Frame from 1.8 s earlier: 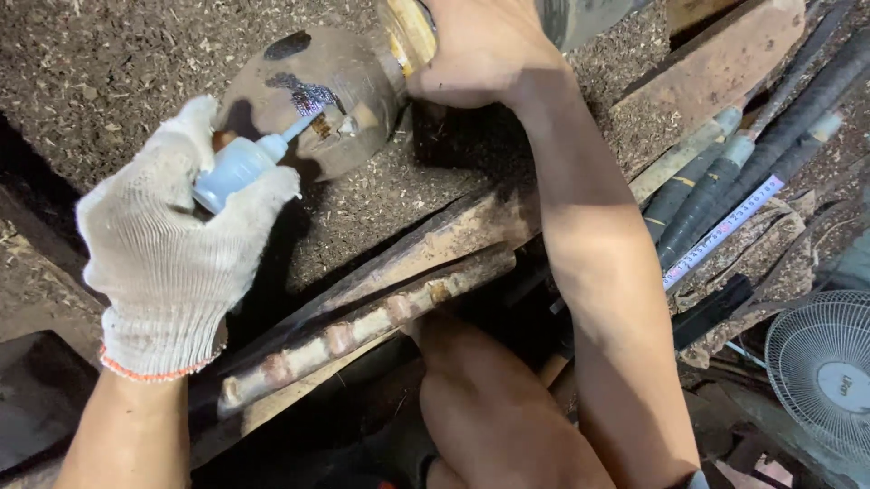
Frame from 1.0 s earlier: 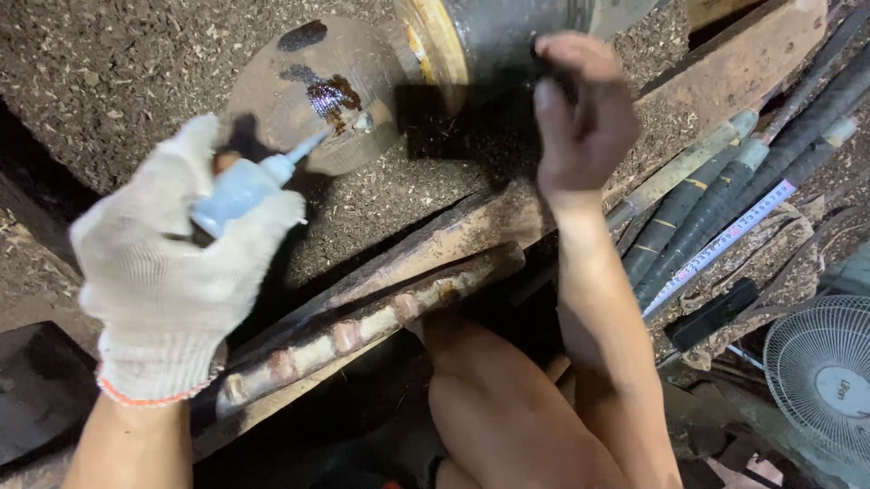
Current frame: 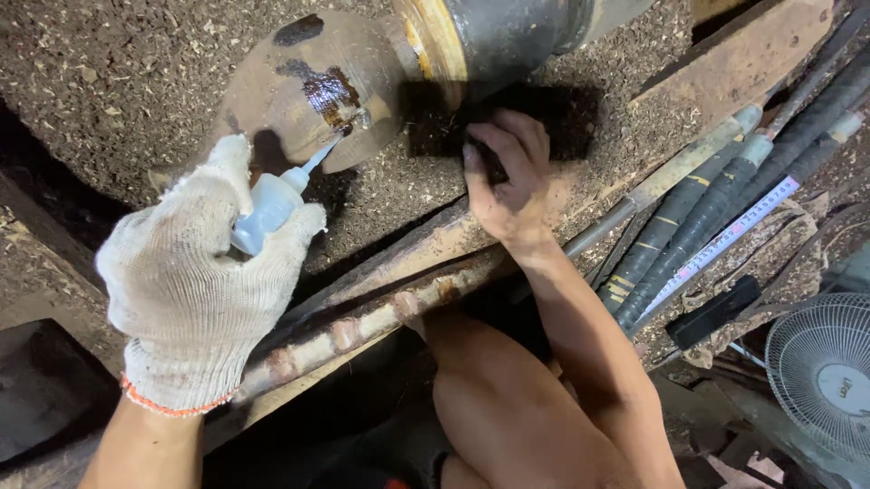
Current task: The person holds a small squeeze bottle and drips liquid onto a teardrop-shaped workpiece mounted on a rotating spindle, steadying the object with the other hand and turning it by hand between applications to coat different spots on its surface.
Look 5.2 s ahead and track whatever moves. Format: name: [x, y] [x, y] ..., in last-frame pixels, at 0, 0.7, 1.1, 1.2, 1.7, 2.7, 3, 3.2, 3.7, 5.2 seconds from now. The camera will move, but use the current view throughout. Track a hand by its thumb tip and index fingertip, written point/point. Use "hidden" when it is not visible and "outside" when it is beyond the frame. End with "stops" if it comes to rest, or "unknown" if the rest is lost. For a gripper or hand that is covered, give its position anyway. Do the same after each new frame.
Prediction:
small translucent squeeze bottle: [269, 209] [14, 210] outside outside outside outside outside outside outside outside
teardrop-shaped wooden workpiece: [313, 92] [313, 92] [313, 92] [313, 92] [313, 92] [313, 92] [313, 92] [313, 92] [313, 92] [301, 136]
black cylindrical lathe chuck on spindle: [506, 34] [506, 34] [506, 34] [506, 34] [506, 34] [506, 34] [506, 34] [506, 34] [506, 34] [485, 24]
left hand: [322, 215]/[250, 154] [88, 219]/outside outside outside outside outside outside outside outside [37, 205]/outside
right hand: [468, 150]/[475, 132] [341, 267]/[287, 254] [363, 261]/[341, 260] [357, 265]/[340, 263] [336, 254]/[323, 239] [320, 152]/[297, 123] [310, 163]/[290, 87] [310, 193]/[303, 116] [289, 172]/[220, 63] [278, 194]/[287, 134]

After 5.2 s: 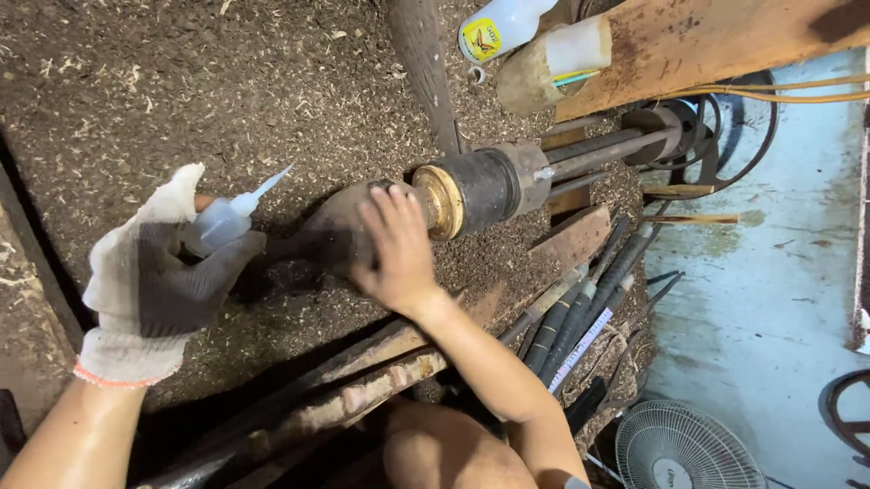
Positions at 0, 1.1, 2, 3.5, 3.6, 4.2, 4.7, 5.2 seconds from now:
small translucent squeeze bottle: [222, 224] [348, 269] [279, 276] [294, 256] [289, 256] [282, 288] [170, 269] [70, 205]
black cylindrical lathe chuck on spindle: [480, 189] [458, 179] [458, 184] [458, 180] [458, 179] [457, 177] [468, 174] [468, 174]
left hand: [254, 237]/[204, 178] [365, 276]/[333, 236] [295, 274]/[274, 250] [314, 262]/[286, 253] [312, 259]/[284, 250] [305, 291]/[282, 261] [205, 279]/[146, 247] [105, 205]/outside
right hand: [347, 261]/[361, 223] [449, 195]/[453, 169] [450, 181]/[445, 164] [448, 178]/[446, 163] [448, 177]/[446, 161] [448, 174]/[444, 160] [436, 274]/[432, 269] [259, 368]/[238, 359]

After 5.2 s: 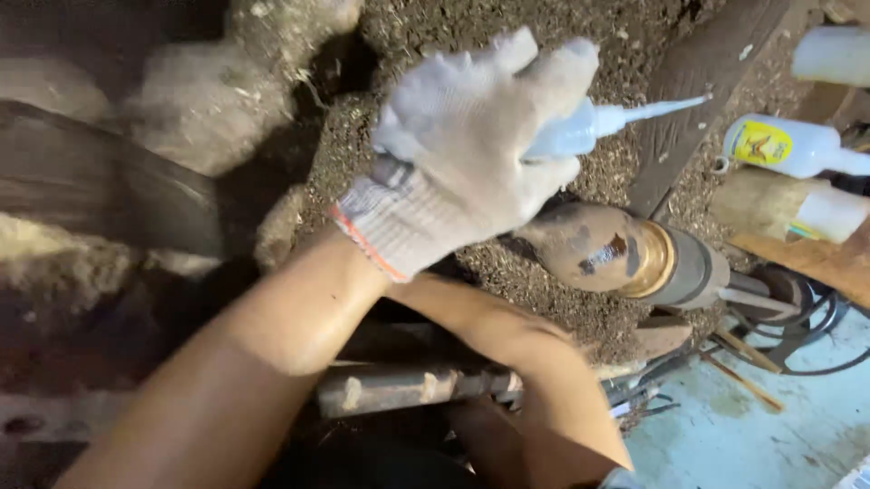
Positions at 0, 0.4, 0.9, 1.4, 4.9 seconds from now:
small translucent squeeze bottle: [567, 132] [577, 131] [544, 94] [522, 100] [442, 50]
left hand: [580, 149]/[582, 58] [588, 162]/[590, 66] [564, 123]/[551, 20] [550, 133]/[535, 29] [451, 93]/[438, 51]
right hand: [367, 289]/[351, 267] [337, 284]/[305, 255] [500, 320]/[504, 285] [594, 271]/[626, 255] [505, 336]/[517, 295]

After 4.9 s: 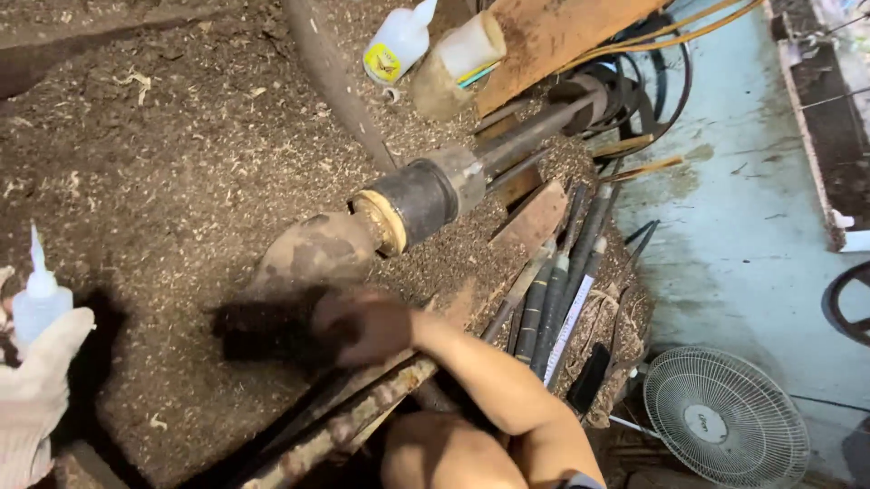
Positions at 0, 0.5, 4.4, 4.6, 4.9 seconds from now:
small translucent squeeze bottle: [42, 307] [33, 323] hidden [41, 336] [79, 313]
teardrop-shaped wooden workpiece: [317, 254] [305, 271] [308, 260] [308, 260] [297, 278]
black cylindrical lathe chuck on spindle: [413, 201] [409, 205] [393, 210] [393, 210] [402, 211]
left hand: [86, 315]/[45, 308] [80, 324]/[12, 290] unknown
right hand: [342, 361]/[321, 330] [374, 206]/[383, 193] [252, 309]/[241, 286] [276, 287]/[265, 271] [300, 260]/[305, 247]

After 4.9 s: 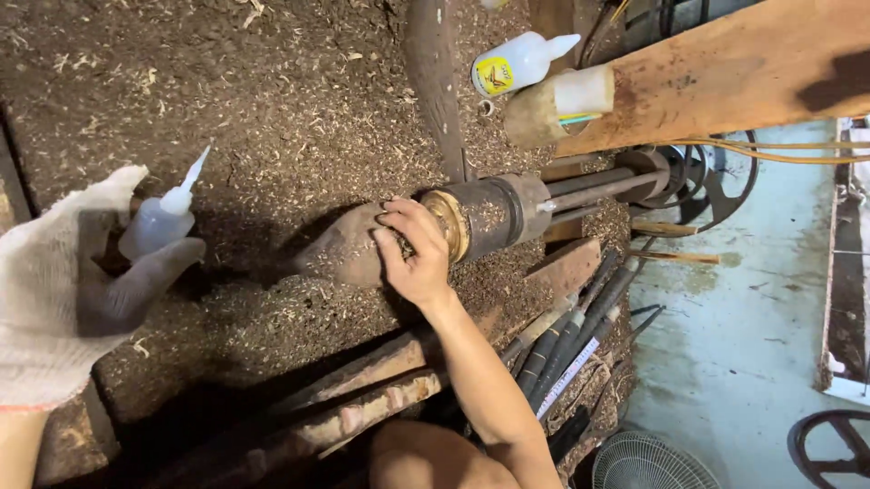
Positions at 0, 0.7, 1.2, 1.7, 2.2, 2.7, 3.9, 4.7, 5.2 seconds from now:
small translucent squeeze bottle: [158, 225] [157, 230] [109, 249] [274, 304] [294, 322] [276, 321] [411, 274] [431, 274] [401, 275]
teardrop-shaped wooden workpiece: [357, 246] [377, 248] [359, 244] [426, 248] [417, 244] [394, 246] [405, 243] [384, 240] [371, 240]
black cylindrical lathe chuck on spindle: [484, 215] [483, 222] [485, 208] [549, 227] [539, 226] [530, 226] [506, 221] [489, 218] [477, 218]
left hand: [189, 243]/[144, 173] [204, 247]/[160, 187] [161, 267]/[105, 207] [302, 316]/[243, 245] [326, 333]/[268, 272] [307, 330]/[246, 271] [430, 286]/[404, 251] [449, 283]/[426, 247] [421, 284]/[397, 253]
right hand: [374, 233]/[382, 221] [288, 381]/[267, 343] [341, 292]/[351, 233] [380, 298]/[423, 231] [388, 288]/[419, 237] [345, 309]/[384, 225] [496, 266]/[510, 249] [490, 266]/[507, 249] [485, 267]/[499, 250]

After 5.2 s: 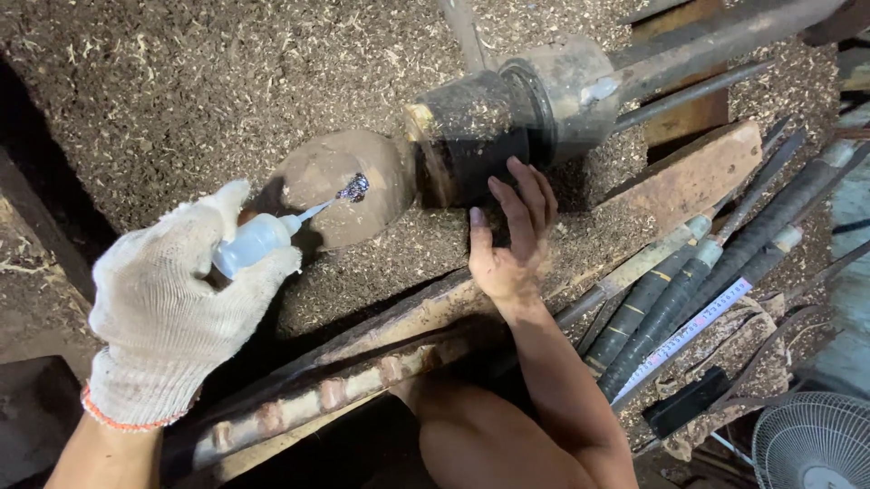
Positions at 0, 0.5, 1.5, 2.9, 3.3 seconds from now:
small translucent squeeze bottle: [253, 243] [220, 245] outside outside outside
left hand: [292, 251]/[245, 214] [256, 250]/[197, 188] outside outside outside
right hand: [478, 207]/[495, 180] [469, 221]/[482, 200] [397, 271]/[426, 218] [339, 281]/[334, 219] [330, 316]/[313, 302]

